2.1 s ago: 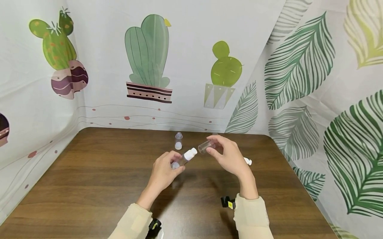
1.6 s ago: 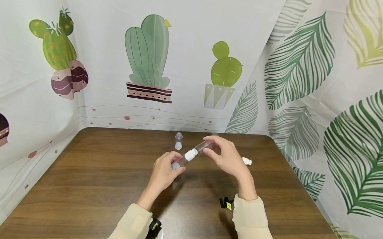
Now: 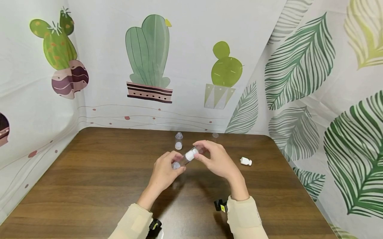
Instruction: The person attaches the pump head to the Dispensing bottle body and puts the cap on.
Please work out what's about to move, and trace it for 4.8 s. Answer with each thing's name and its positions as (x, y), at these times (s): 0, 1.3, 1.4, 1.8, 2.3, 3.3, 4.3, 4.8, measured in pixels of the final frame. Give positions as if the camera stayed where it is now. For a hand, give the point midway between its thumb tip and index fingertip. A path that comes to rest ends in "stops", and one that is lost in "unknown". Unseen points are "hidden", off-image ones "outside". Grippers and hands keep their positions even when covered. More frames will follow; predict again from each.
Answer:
clear bottle with white pump: (185, 159) (185, 160) (185, 160) (185, 160) (186, 160) (186, 160) (180, 153) (166, 142)
clear plastic cap: (197, 151) (194, 155) (194, 155) (194, 155) (194, 155) (195, 156) (188, 147) (171, 133)
left hand: (185, 164) (186, 165) (186, 165) (186, 165) (186, 165) (187, 165) (182, 158) (169, 147)
right hand: (195, 151) (194, 155) (194, 155) (194, 155) (195, 155) (196, 155) (202, 150) (205, 151)

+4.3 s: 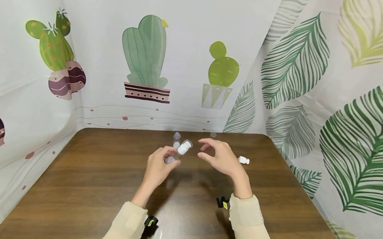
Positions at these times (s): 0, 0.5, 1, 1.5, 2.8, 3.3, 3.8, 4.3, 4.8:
clear bottle with white pump: (178, 153) (164, 142) (156, 136) (149, 137) (145, 139) stops
clear plastic cap: (186, 146) (168, 133) (158, 128) (150, 129) (144, 132) stops
left hand: (179, 158) (167, 146) (158, 141) (150, 141) (148, 142) (144, 141) (141, 144) (156, 148) (167, 146)
right hand: (199, 149) (203, 151) (205, 154) (205, 158) (205, 159) (208, 156) (210, 151) (216, 148) (221, 148)

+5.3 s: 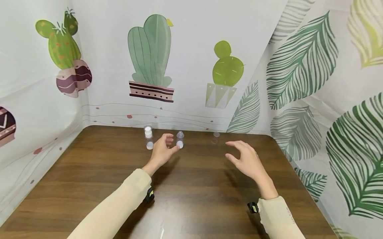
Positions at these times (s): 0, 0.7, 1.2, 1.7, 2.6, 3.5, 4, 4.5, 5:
clear bottle body: (180, 139) (180, 139) (180, 139) (181, 140) (180, 144) (178, 150) (179, 153) (181, 156) (181, 160)
left hand: (177, 142) (179, 140) (181, 141) (182, 141) (182, 145) (181, 152) (182, 156) (183, 159) (184, 162)
right hand: (228, 149) (228, 151) (228, 151) (228, 151) (234, 149) (239, 149) (244, 152) (247, 156) (247, 160)

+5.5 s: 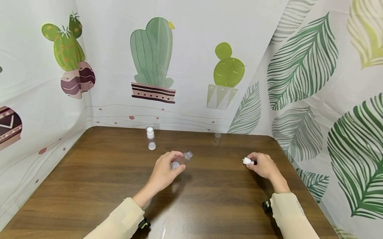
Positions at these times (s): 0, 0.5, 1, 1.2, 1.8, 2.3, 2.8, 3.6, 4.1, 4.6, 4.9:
white pump head: (248, 161) (245, 157) (236, 152) (231, 151) (215, 151) (207, 152) (201, 151) (198, 150) (196, 150) (194, 153) (193, 153)
right hand: (249, 164) (247, 158) (237, 153) (232, 153) (215, 153) (207, 155) (200, 153) (197, 151) (196, 152) (195, 154) (194, 155)

